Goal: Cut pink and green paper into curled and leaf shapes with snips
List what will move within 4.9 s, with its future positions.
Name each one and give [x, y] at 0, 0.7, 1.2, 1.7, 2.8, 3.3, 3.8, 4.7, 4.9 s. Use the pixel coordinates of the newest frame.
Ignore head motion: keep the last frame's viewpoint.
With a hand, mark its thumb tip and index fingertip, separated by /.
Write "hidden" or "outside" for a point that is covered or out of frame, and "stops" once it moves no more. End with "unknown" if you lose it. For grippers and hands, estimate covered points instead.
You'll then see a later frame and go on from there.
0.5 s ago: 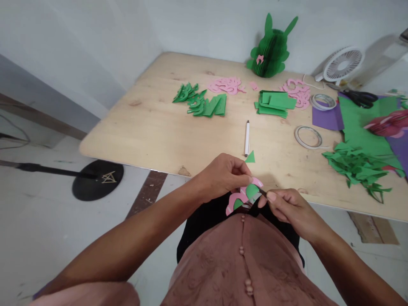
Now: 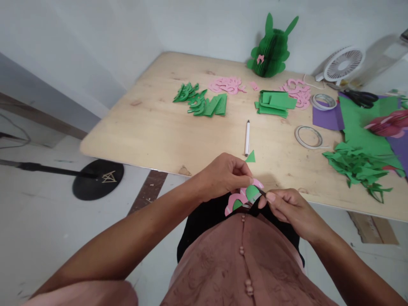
pink curled template with green paper: [244, 196] [243, 196] [242, 197] [240, 199] [238, 200] stops
left hand: [254, 184]/[253, 186] [253, 183]/[253, 187] [253, 186]/[253, 188] [253, 186]/[253, 191] [252, 188]/[251, 191] [254, 189]/[251, 192] [252, 191]/[251, 193] [254, 192]/[252, 193] [257, 192]/[252, 194]

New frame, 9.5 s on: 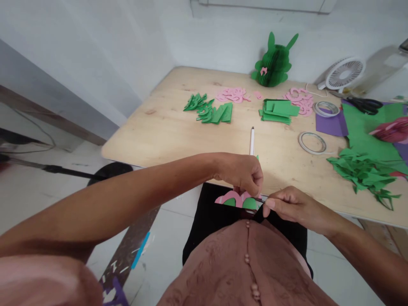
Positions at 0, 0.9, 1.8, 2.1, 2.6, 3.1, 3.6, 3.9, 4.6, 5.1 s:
pink curled template with green paper: [239, 201] [239, 201] [241, 197] [246, 186] [257, 162] [264, 155] [265, 143] [268, 130] stops
small thread snips: [263, 200] [262, 201] [263, 197] [266, 187] [284, 158] [281, 148] [282, 132] [284, 120] stops
left hand: [256, 196]/[255, 199] [256, 198]/[255, 200] [255, 194]/[256, 195] [261, 184]/[261, 186] [268, 152]/[264, 155] [268, 143]/[263, 146] [268, 130]/[264, 134] [270, 118]/[265, 123] stops
right hand: [265, 202]/[264, 221] [263, 203]/[264, 222] [264, 203]/[267, 217] [268, 190]/[270, 206] [289, 159]/[275, 168] [267, 149]/[268, 156] [270, 133]/[271, 142] [272, 121]/[272, 129] stops

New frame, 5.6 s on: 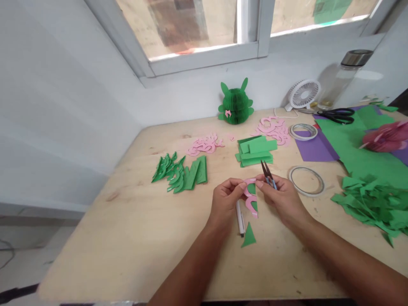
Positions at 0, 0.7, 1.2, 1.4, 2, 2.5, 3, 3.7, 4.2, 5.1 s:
pink curled template with green paper: [251, 196] [254, 197] [254, 196] [253, 196] [254, 196] [254, 196] [254, 197] [254, 197] [255, 197] [241, 186]
small thread snips: [268, 175] [272, 175] [271, 175] [272, 173] [271, 175] [272, 175] [271, 176] [272, 176] [272, 175] [256, 193]
left hand: [248, 185]/[247, 188] [251, 187]/[249, 188] [252, 189]/[251, 193] [249, 186]/[249, 191] [250, 187]/[249, 191] [251, 188]/[249, 191] [250, 188]/[248, 190] [251, 188]/[249, 192] [252, 190]/[249, 192] [234, 180]/[233, 183]
right hand: [255, 180]/[254, 182] [257, 180]/[261, 187] [256, 180]/[260, 186] [260, 177]/[260, 184] [258, 180]/[259, 186] [259, 180]/[261, 187] [259, 181]/[261, 188] [258, 181]/[260, 187] [259, 181]/[261, 187] [253, 186]/[257, 209]

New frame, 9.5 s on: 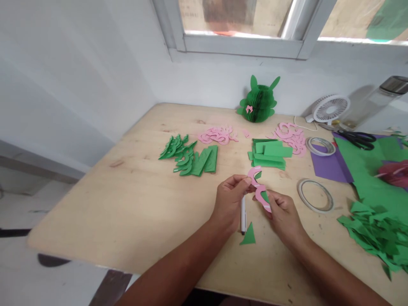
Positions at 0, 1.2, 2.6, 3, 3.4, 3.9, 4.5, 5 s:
right hand: [261, 191]/[260, 211] [261, 192]/[259, 209] [258, 197]/[258, 210] [259, 196]/[256, 209] [258, 195]/[254, 208] [260, 195]/[256, 209] [261, 193]/[255, 207] [260, 193]/[250, 201]

